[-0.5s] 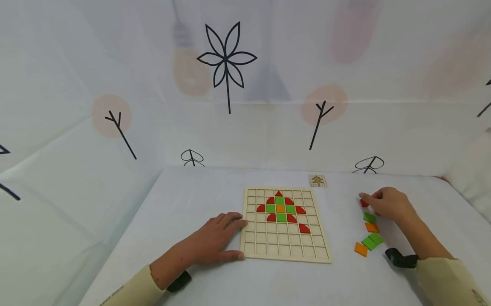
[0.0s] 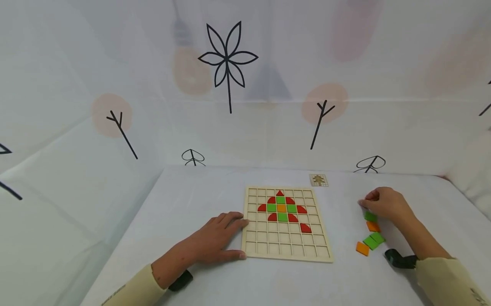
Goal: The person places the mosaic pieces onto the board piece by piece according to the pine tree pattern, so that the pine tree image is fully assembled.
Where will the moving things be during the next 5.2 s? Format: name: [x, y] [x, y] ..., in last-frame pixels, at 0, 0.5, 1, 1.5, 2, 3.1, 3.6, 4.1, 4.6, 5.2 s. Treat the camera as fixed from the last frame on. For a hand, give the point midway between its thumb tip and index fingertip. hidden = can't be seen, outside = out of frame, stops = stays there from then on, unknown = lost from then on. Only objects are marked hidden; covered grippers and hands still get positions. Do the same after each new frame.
red quarter-circle mosaic piece: [364, 204] [364, 201] [359, 198] [342, 196] [324, 200] [280, 214] [264, 222] [262, 227] stops
right hand: [376, 204] [374, 202] [367, 198] [348, 197] [330, 201] [288, 214] [272, 221] [269, 226] [274, 226] [309, 221]

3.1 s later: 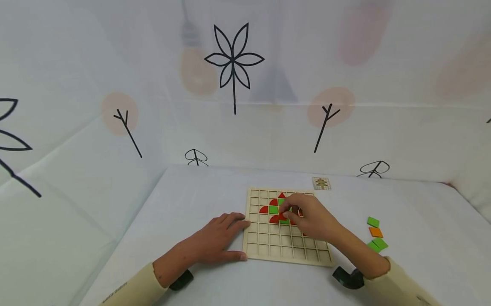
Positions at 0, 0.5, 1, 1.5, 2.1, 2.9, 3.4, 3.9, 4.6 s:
red quarter-circle mosaic piece: [282, 216] [266, 224] [264, 229] stops
green square mosaic piece: [374, 222] [374, 222] [374, 222] [374, 222] [374, 222] [374, 222] [373, 221] [374, 220] [355, 220]
right hand: [291, 216] [274, 222] [271, 227] [276, 227] [312, 223] [377, 218] [383, 222] [383, 223] [363, 221]

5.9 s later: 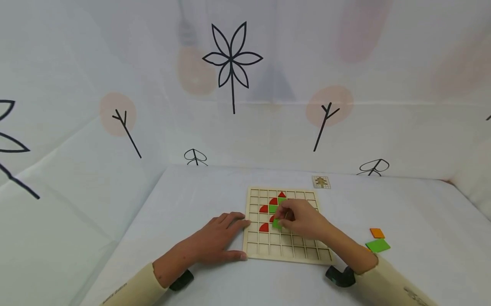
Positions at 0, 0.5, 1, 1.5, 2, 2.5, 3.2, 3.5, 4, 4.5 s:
green square mosaic piece: [382, 244] [382, 244] [382, 244] [382, 244] [382, 244] [382, 244] [382, 245] [387, 250] [389, 251] [372, 242]
right hand: [285, 222] [283, 226] [284, 225] [309, 226] [349, 231] [386, 236] [391, 249] [395, 252] [397, 251] [381, 241]

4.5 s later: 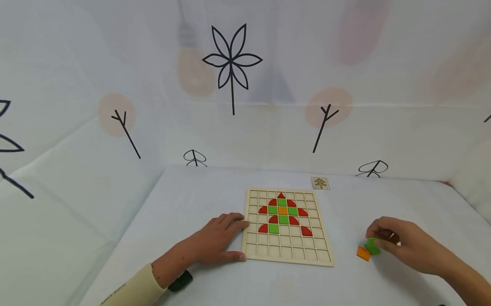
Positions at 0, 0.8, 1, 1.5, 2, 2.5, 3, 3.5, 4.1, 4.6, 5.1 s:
green square mosaic piece: [371, 243] [319, 233] [311, 230] [296, 227] stops
right hand: [379, 243] [329, 233] [320, 230] [304, 227] [304, 226] [305, 227] [325, 226] [363, 230] [383, 235] [386, 239] [386, 240]

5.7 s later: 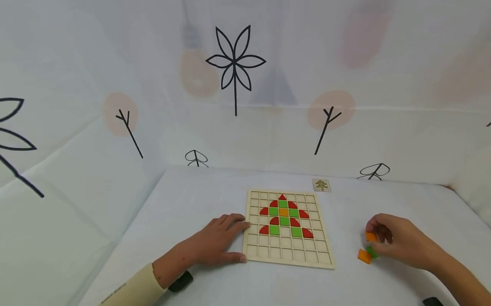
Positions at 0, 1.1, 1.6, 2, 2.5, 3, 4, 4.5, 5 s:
orange square mosaic piece: [371, 237] [308, 232] [293, 229] [286, 230] stops
right hand: [378, 242] [315, 235] [297, 233] [290, 232] [290, 234] [302, 235] [369, 245] [375, 254] [376, 256]

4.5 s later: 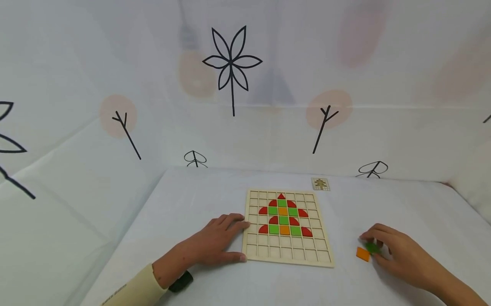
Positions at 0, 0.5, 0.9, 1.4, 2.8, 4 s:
green square mosaic piece: [372, 247] [373, 250] [365, 247] [338, 242] [286, 240] [286, 241]
right hand: [374, 251] [375, 254] [368, 250] [342, 246] [290, 243] [335, 246]

